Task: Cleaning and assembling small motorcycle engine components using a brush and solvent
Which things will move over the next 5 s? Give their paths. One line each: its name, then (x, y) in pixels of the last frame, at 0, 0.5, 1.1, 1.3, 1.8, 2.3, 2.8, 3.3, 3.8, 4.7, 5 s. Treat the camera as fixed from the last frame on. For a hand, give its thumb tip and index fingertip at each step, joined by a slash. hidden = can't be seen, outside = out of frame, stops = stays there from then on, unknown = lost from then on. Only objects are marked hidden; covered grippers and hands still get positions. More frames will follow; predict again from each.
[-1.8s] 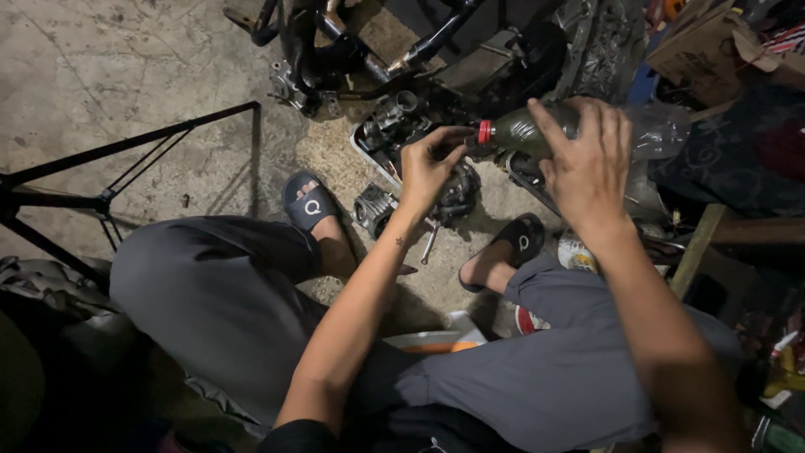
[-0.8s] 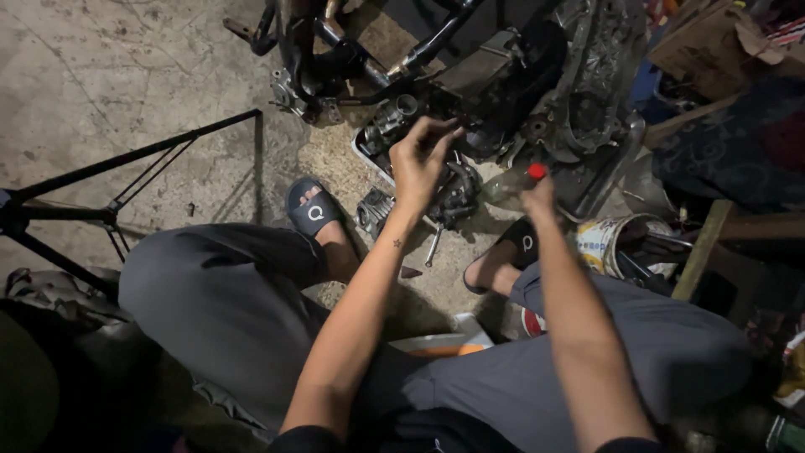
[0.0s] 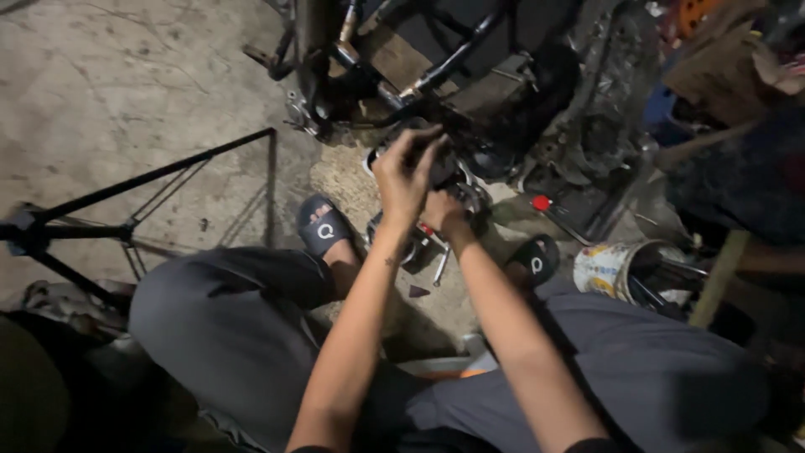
paintbrush with red-tipped wooden handle: (431, 234) (428, 236) (726, 163) (777, 188) (682, 200) (703, 197) (684, 206) (699, 236) (678, 258) (709, 266) (700, 264)
small metal engine valve: (439, 136) (442, 132) (491, 165) (499, 170) (494, 181) (496, 178) stops
left hand: (442, 141)/(440, 130) (447, 142)/(437, 113) (496, 169)/(503, 157) (504, 173)/(510, 162) (513, 179)/(513, 175) (517, 178)/(515, 175) (520, 180)/(518, 179) stops
right hand: (421, 210)/(427, 207) (431, 202)/(436, 199) (687, 142)/(701, 145) (679, 160)/(689, 161) (605, 179)/(631, 175) (603, 180)/(636, 176) (598, 185)/(628, 179) (585, 200)/(602, 203) (569, 218)/(590, 221) (583, 219)/(605, 220) (586, 221)/(608, 220)

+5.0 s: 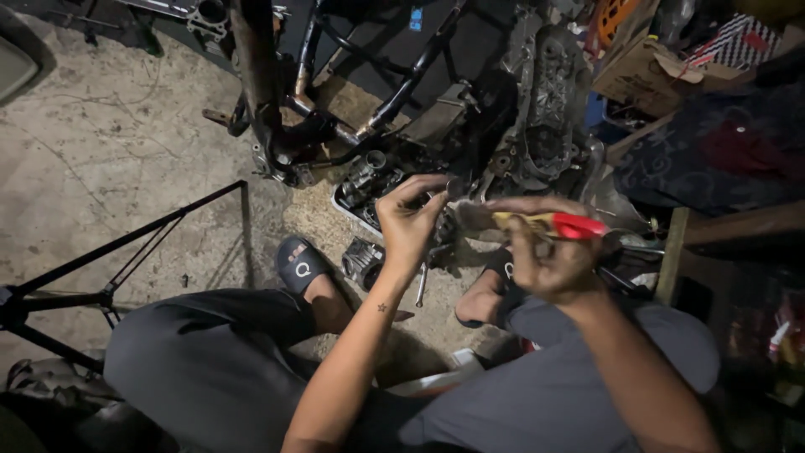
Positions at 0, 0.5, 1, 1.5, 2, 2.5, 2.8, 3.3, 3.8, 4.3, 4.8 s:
paintbrush with red-tipped wooden handle: (528, 221) (539, 214) (561, 213) (552, 226) (604, 203) (566, 208) (581, 194) (544, 213) (547, 221) (560, 168) (421, 286)
small metal engine valve: (435, 193) (436, 201) (438, 192) (448, 192) (455, 204) (466, 196) (467, 190) (473, 204) (478, 204) (439, 177) (408, 169)
left hand: (453, 189)/(452, 185) (460, 193)/(457, 190) (451, 193)/(451, 190) (457, 195)/(457, 190) (451, 182)/(454, 189) (474, 189)/(467, 173) (476, 197)/(465, 177) (483, 199)/(471, 183) (486, 199)/(472, 185) (448, 179)/(431, 146) (410, 171)/(401, 145)
right hand: (503, 213)/(521, 210) (513, 206)/(531, 207) (521, 206)/(544, 206) (525, 216)/(542, 216) (589, 202)/(622, 190) (547, 204)/(564, 203) (554, 187)/(571, 186) (517, 199)/(538, 199) (527, 212)/(542, 219) (534, 172)/(552, 175) (432, 292)/(428, 293)

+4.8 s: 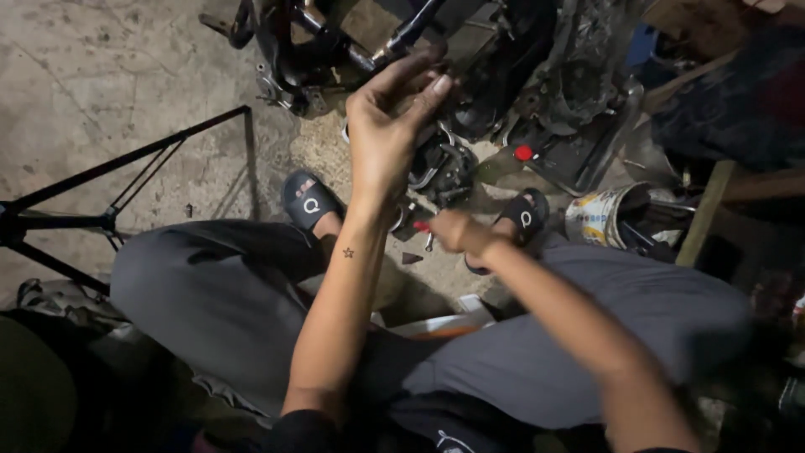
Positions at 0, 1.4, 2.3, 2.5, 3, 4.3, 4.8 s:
small metal engine valve: (447, 83) (471, 118) (538, 152) (549, 143) (542, 160) (547, 168) (547, 166)
small dark piece of sandpaper: (411, 258) hidden (563, 130) (577, 122) (583, 126) (591, 141) (595, 145)
left hand: (449, 85)/(440, 54) (465, 82)/(462, 56) (535, 115)/(533, 106) (547, 127)/(553, 114) (545, 126)/(551, 120) (555, 147)/(556, 140) (552, 144)/(554, 136)
right hand: (445, 236)/(440, 237) (403, 277)/(405, 259) (565, 149)/(589, 122) (581, 143)/(601, 123) (566, 148)/(593, 134) (574, 192)/(554, 183) (598, 184)/(583, 177)

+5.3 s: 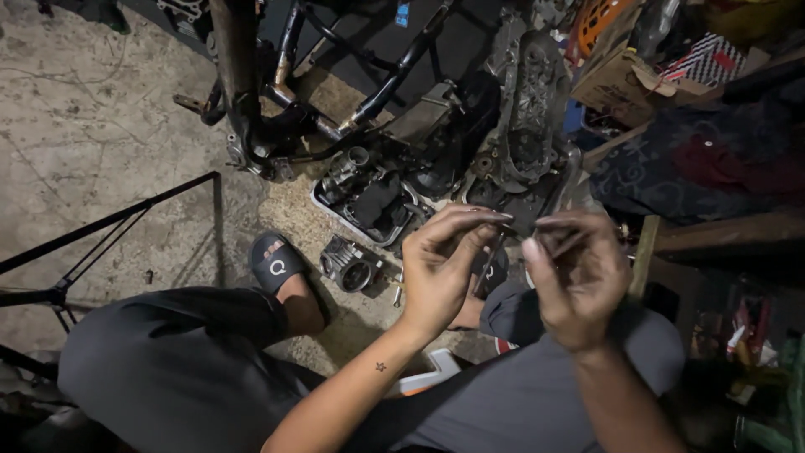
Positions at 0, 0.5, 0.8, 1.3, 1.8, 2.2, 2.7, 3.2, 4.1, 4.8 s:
small metal engine valve: (492, 254) (519, 263) (519, 267) (490, 257) (496, 268) (499, 275) (498, 281) (498, 278) (490, 262) (503, 281)
small dark piece of sandpaper: (527, 228) (540, 228) (539, 231) (521, 241) (506, 269) (514, 253) (507, 271) (507, 276) (530, 261) (513, 274)
left hand: (498, 225)/(502, 217) (510, 302)/(521, 219) (514, 322)/(523, 220) (490, 306)/(493, 208) (485, 311)/(498, 220) (495, 316)/(508, 227) (494, 323)/(507, 230) (490, 319)/(506, 231) (490, 318)/(494, 206) (489, 331)/(509, 227)
right hand: (534, 237)/(547, 222) (549, 230)/(557, 226) (544, 235)/(557, 228) (538, 267)/(546, 269) (522, 290)/(515, 280) (524, 278)/(517, 267) (526, 290)/(515, 277) (520, 296)/(515, 282) (547, 271)/(546, 274) (521, 308)/(522, 285)

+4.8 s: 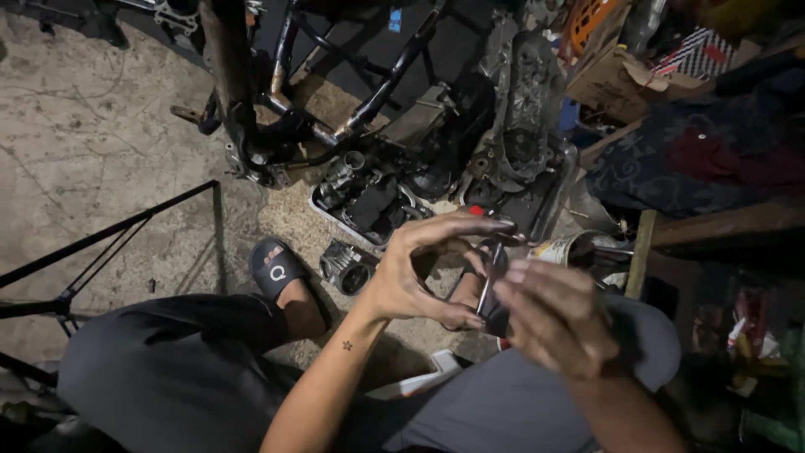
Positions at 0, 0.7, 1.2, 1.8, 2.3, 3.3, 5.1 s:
small metal engine valve: (489, 277) (488, 284) (487, 271) (490, 271) (485, 252) (497, 262) hidden
small dark piece of sandpaper: (499, 271) (489, 273) (518, 245) (532, 252) (505, 234) (491, 231) (541, 205)
left hand: (477, 326)/(494, 225) (483, 338)/(496, 238) (486, 323)/(492, 227) (492, 319)/(492, 223) (488, 298)/(475, 198) (498, 294)/(488, 205) unknown
right hand: (508, 303)/(508, 281) (507, 294)/(499, 282) (547, 259)/(531, 257) (546, 270)/(538, 256) (520, 248)/(529, 237) (505, 258)/(509, 235) (546, 208)/(544, 202)

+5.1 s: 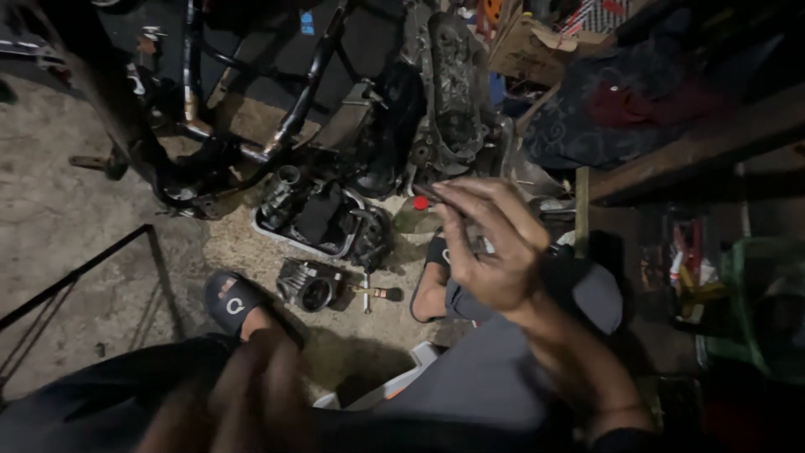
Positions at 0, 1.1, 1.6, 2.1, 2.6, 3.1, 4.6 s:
small metal engine valve: hidden (333, 172) (288, 150) (276, 157) (293, 157) (312, 160) (320, 178)
small dark piece of sandpaper: (434, 194) (335, 154) (317, 114) (297, 143) (327, 145) (326, 171) (295, 153)
right hand: (440, 197)/(436, 191) (379, 152)/(348, 145) (345, 109)/(327, 104) (314, 178)/(313, 135) (347, 142)/(340, 135) (330, 171)/(331, 182) (344, 140)/(314, 145)

